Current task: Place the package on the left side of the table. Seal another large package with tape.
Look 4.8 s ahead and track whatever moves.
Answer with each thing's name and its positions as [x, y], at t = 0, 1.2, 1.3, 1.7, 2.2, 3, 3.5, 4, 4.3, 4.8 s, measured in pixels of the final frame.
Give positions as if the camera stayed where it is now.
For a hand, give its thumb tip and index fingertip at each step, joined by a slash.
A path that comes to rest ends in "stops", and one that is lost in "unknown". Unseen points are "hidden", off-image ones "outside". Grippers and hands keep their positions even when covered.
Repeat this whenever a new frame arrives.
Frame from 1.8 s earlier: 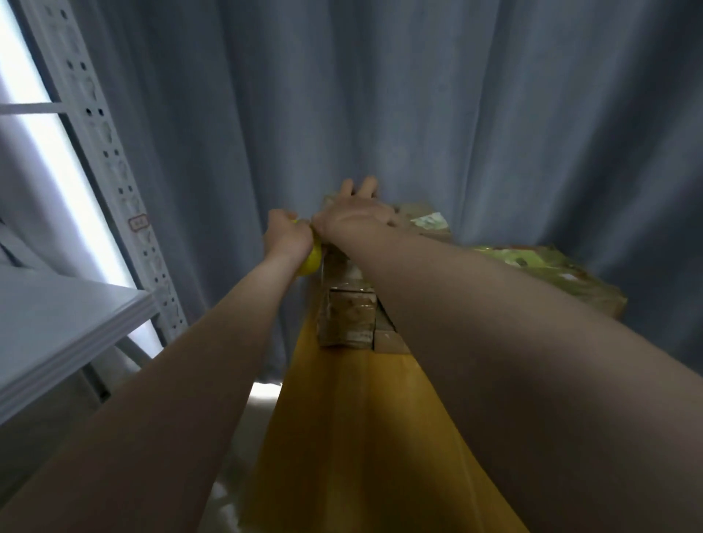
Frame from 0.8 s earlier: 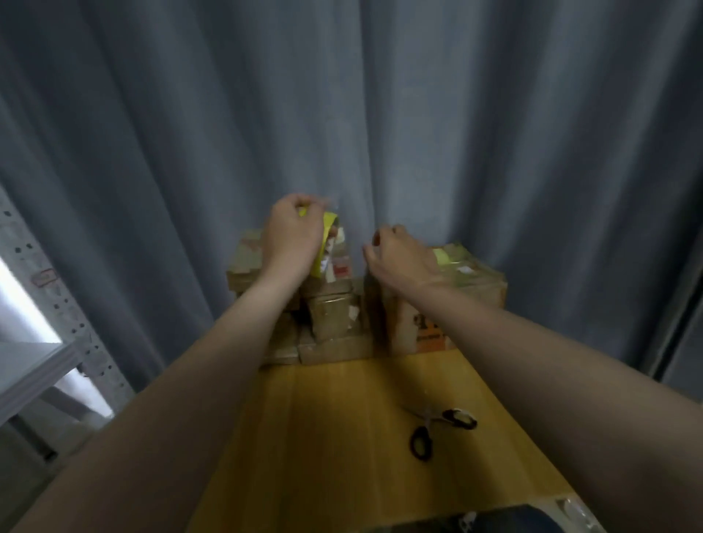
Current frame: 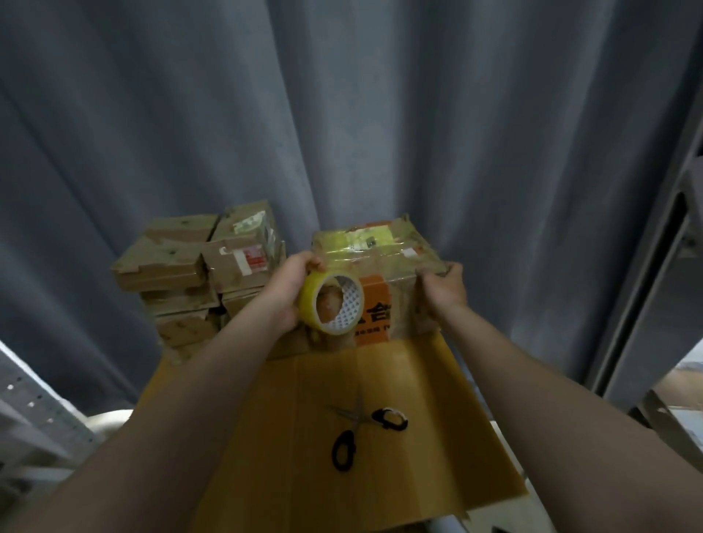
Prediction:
yellow tape roll: [332, 302] [321, 336] [294, 338] [126, 460] outside outside outside outside outside outside
large cardboard box with orange print: [379, 280] [391, 327] [372, 312] [228, 375] [136, 502] outside outside stops
left hand: [324, 264]/[330, 271] [316, 282]/[318, 295] [284, 279]/[287, 288] [83, 383]/[82, 404] outside outside outside outside outside outside
right hand: [424, 267]/[436, 266] [478, 239]/[459, 263] [473, 245]/[454, 275] [357, 301]/[362, 327] [330, 359]/[332, 396] outside/[256, 510] [337, 528]/[343, 456] outside outside [114, 480]/[135, 477]

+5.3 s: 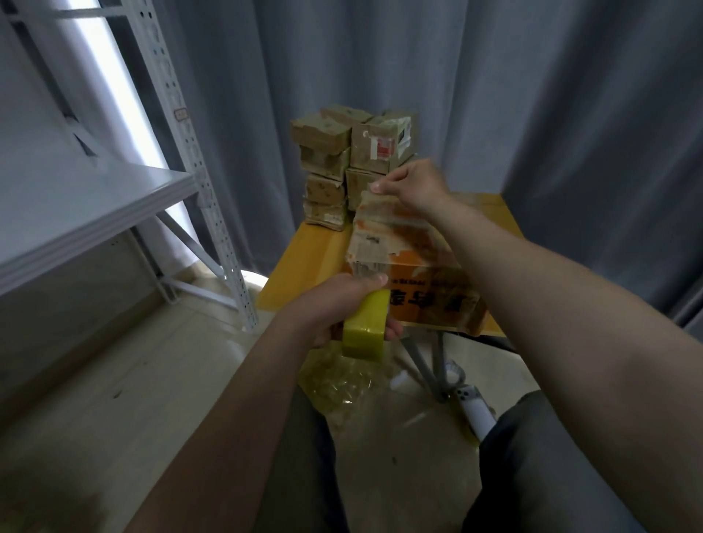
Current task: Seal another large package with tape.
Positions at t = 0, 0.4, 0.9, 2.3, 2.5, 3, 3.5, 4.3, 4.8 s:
yellow tape roll: [366, 323] [361, 330] [368, 332] [370, 321] [365, 319] [368, 250] [366, 149] [374, 149] [380, 237]
large cardboard box with orange print: [417, 264] [417, 264] [417, 264] [423, 257] [425, 259] [430, 239] [411, 237] [409, 227] [408, 219]
left hand: [387, 276]/[384, 293] [380, 282]/[383, 302] [384, 281]/[384, 302] [370, 272]/[352, 292] [323, 308]/[328, 291] [357, 262]/[346, 245] [366, 173]/[361, 174] [354, 168]/[344, 178] [349, 169]/[341, 176]
right hand: [367, 188]/[372, 188] [362, 212]/[366, 211] [345, 211]/[365, 191] [476, 263]/[464, 266] [490, 301]/[505, 286] [474, 255]/[494, 238] [466, 170]/[477, 158] [374, 138]/[360, 156] [376, 203]/[363, 223]

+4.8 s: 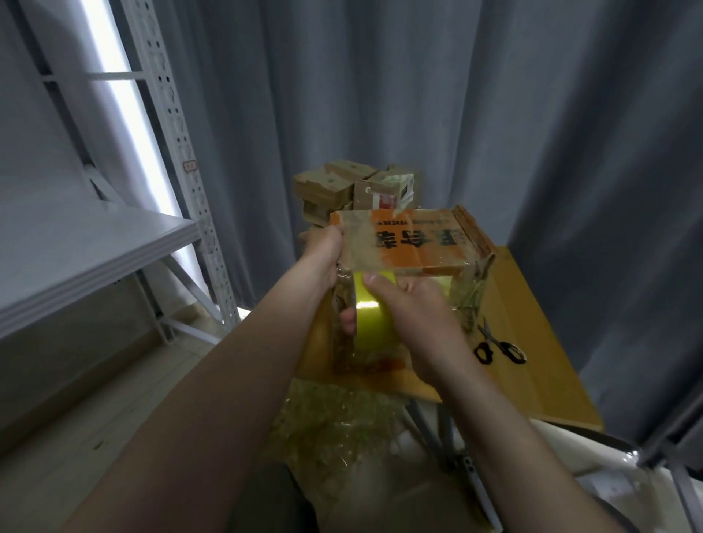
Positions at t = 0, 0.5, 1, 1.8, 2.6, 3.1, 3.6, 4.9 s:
yellow tape roll: [373, 311] [371, 324] [371, 324] [371, 324] [375, 323] [357, 240] [366, 242] [371, 276]
large cardboard box with orange print: [409, 280] [411, 281] [413, 283] [409, 281] [408, 290] [406, 305] [406, 323] [415, 324]
left hand: [348, 229]/[340, 233] [344, 229]/[350, 233] [340, 222]/[340, 227] [340, 232]/[352, 240] [352, 304]/[338, 264] [352, 268]/[347, 277] [375, 263]/[372, 285] [346, 278]/[349, 286]
right hand: [370, 274]/[356, 294] [368, 268]/[378, 236] [330, 215]/[346, 211] [343, 231]/[344, 226] [455, 291]/[448, 303] [478, 218]/[439, 250] [366, 247]/[370, 247] [370, 245]/[369, 280]

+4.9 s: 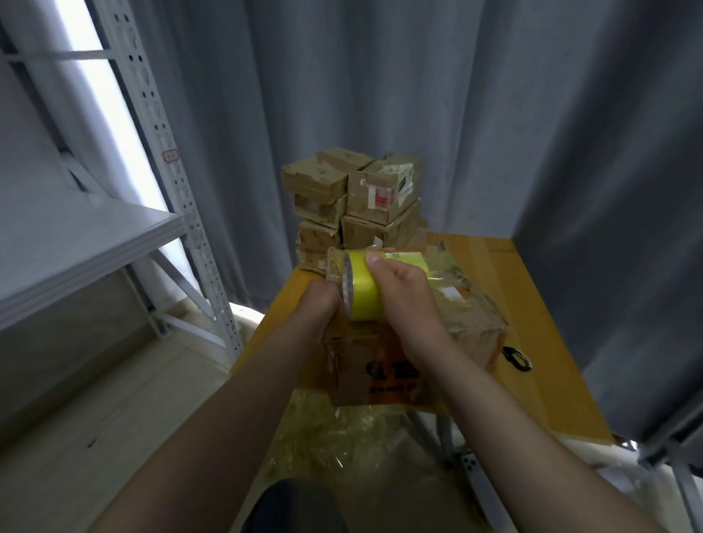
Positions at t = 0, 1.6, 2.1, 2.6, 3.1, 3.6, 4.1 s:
yellow tape roll: [364, 285] [372, 414] [372, 414] [372, 414] [370, 412] [356, 330] [333, 202]
large cardboard box with orange print: [413, 327] [414, 318] [415, 318] [416, 319] [409, 335] [409, 313] [383, 292]
right hand: [362, 251]/[361, 288] [324, 310]/[343, 289] [323, 263]/[345, 250] [338, 319]/[344, 298] [489, 350]/[498, 333] [471, 313]/[463, 292] [436, 210]/[427, 215]

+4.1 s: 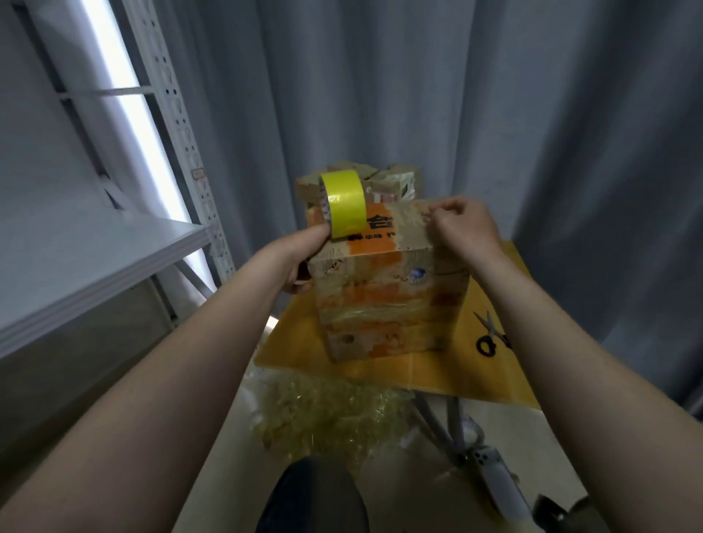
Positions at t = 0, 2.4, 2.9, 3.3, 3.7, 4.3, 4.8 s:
yellow tape roll: [344, 203] [353, 307] [353, 307] [353, 307] [352, 304] [360, 241] [356, 251]
large cardboard box with orange print: [389, 279] [391, 284] [396, 279] [394, 278] [389, 281] [399, 296] [399, 310]
left hand: [349, 226]/[337, 251] [316, 227]/[333, 243] [321, 228]/[330, 243] [320, 220]/[325, 229] [329, 297]/[321, 266] [354, 261]/[348, 276] [361, 258]/[359, 275]
right hand: [431, 207]/[424, 213] [302, 208]/[321, 221] [303, 207]/[323, 210] [346, 243]/[333, 230] [444, 277]/[445, 289] [456, 242]/[440, 252] [379, 259]/[382, 243]

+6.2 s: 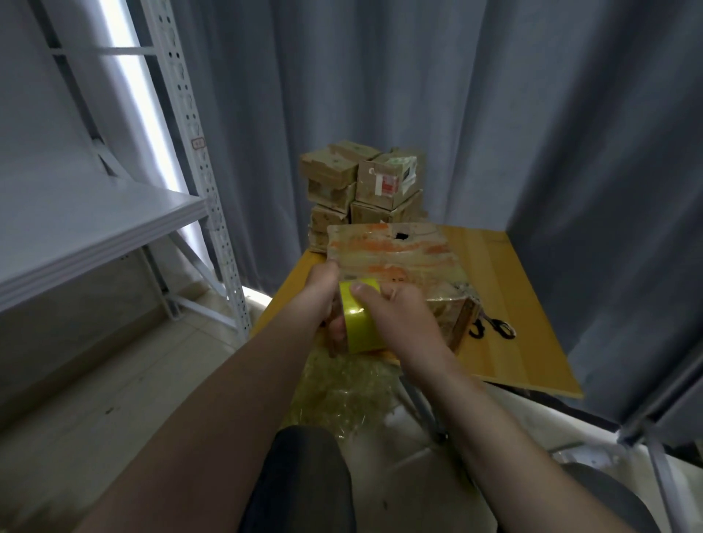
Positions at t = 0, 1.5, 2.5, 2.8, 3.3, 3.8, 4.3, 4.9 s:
yellow tape roll: [361, 315] [363, 341] [363, 341] [363, 341] [363, 341] [363, 341] [376, 339] [370, 373]
large cardboard box with orange print: [402, 280] [409, 278] [397, 281] [397, 286] [391, 279] [421, 284] [427, 297] [427, 297]
black-handled scissors: [490, 324] [490, 324] [490, 324] [490, 324] [485, 319] [536, 231] [395, 258] [389, 261]
left hand: [336, 254]/[349, 275] [339, 274]/[337, 268] [334, 259]/[325, 264] [393, 254]/[395, 247] [482, 281]/[458, 275] [521, 337]/[503, 296] [373, 310]/[347, 308] [385, 348]/[379, 346]
right hand: [349, 281]/[344, 311] [330, 238]/[341, 238] [378, 266]/[367, 279] [508, 296]/[509, 320] [480, 326]/[504, 330] [525, 243]/[522, 252] [384, 271]/[400, 275] [381, 276]/[396, 272]

